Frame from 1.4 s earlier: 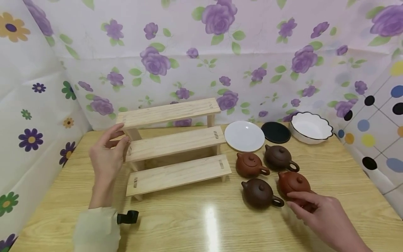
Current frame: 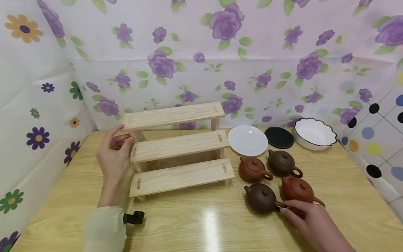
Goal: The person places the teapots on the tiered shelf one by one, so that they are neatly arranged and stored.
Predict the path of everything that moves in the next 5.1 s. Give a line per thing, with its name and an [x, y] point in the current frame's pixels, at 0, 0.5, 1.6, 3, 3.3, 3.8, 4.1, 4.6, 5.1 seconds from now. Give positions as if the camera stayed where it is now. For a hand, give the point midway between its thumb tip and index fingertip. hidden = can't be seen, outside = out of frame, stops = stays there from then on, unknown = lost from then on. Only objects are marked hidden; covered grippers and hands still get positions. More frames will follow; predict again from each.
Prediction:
dark brown clay teapot: [261, 198] [261, 197] [246, 174] [209, 141] [196, 132] [165, 117] [151, 112] [139, 112] [137, 113]
right hand: [275, 206] [275, 205] [263, 180] [227, 145] [213, 134] [183, 116] [169, 111] [156, 112] [154, 112]

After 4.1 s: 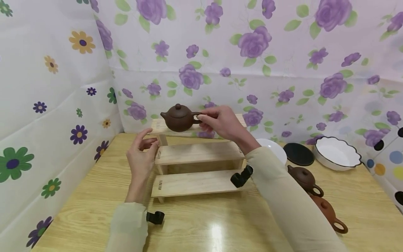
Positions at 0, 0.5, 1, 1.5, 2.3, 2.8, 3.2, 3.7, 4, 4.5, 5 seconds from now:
dark brown clay teapot: [179, 118] [168, 117] [166, 118] stops
right hand: [195, 118] [183, 118] [181, 118] [182, 118] [187, 112] [238, 97] [300, 136] [332, 177] [342, 200] [341, 213] [335, 218]

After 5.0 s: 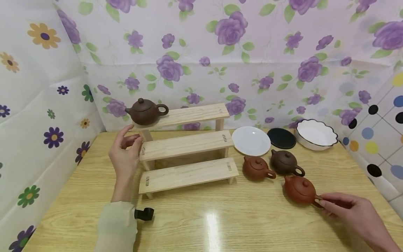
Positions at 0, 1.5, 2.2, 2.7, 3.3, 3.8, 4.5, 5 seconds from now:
round red clay teapot: [300, 190] [301, 191] [297, 184] [282, 165] [264, 149] [249, 136] [225, 120] [214, 107]
right hand: [314, 196] [315, 196] [314, 190] [299, 172] [281, 153] [268, 139] [242, 120] [230, 106]

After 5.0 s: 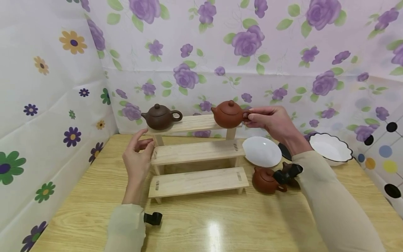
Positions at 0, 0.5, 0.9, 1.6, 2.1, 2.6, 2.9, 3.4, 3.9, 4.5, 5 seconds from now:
round red clay teapot: [229, 115] [218, 111] [212, 111] stops
left hand: [150, 135] [150, 135] [150, 135] [150, 135] [150, 135] [150, 135] [149, 135] [144, 141] [156, 159] stops
right hand: [244, 115] [234, 111] [227, 110] [224, 111] [225, 111] [225, 111] [228, 110] [258, 109] [276, 138] [288, 166] [284, 176]

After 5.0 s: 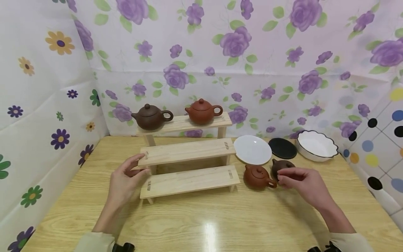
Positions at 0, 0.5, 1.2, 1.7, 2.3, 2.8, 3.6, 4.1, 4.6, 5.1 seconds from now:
small red clay teapot: [256, 178] [256, 178] [256, 177] [256, 177] [253, 174] [253, 175] [254, 172] [254, 167] [255, 158] [246, 151]
right hand: [274, 173] [273, 175] [268, 181] [265, 181] [262, 178] [263, 176] [265, 173] [267, 167] [268, 159] [259, 149]

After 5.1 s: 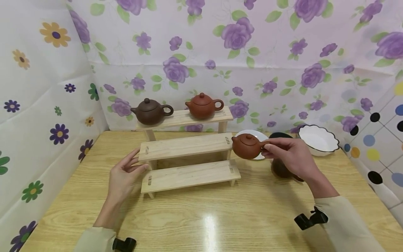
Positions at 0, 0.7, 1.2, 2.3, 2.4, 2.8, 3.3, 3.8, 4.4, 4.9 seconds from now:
small red clay teapot: [247, 146] [222, 142] [199, 144] [166, 145] [163, 145] [154, 146] stops
right hand: [260, 145] [236, 139] [214, 138] [181, 139] [178, 140] [168, 140] stops

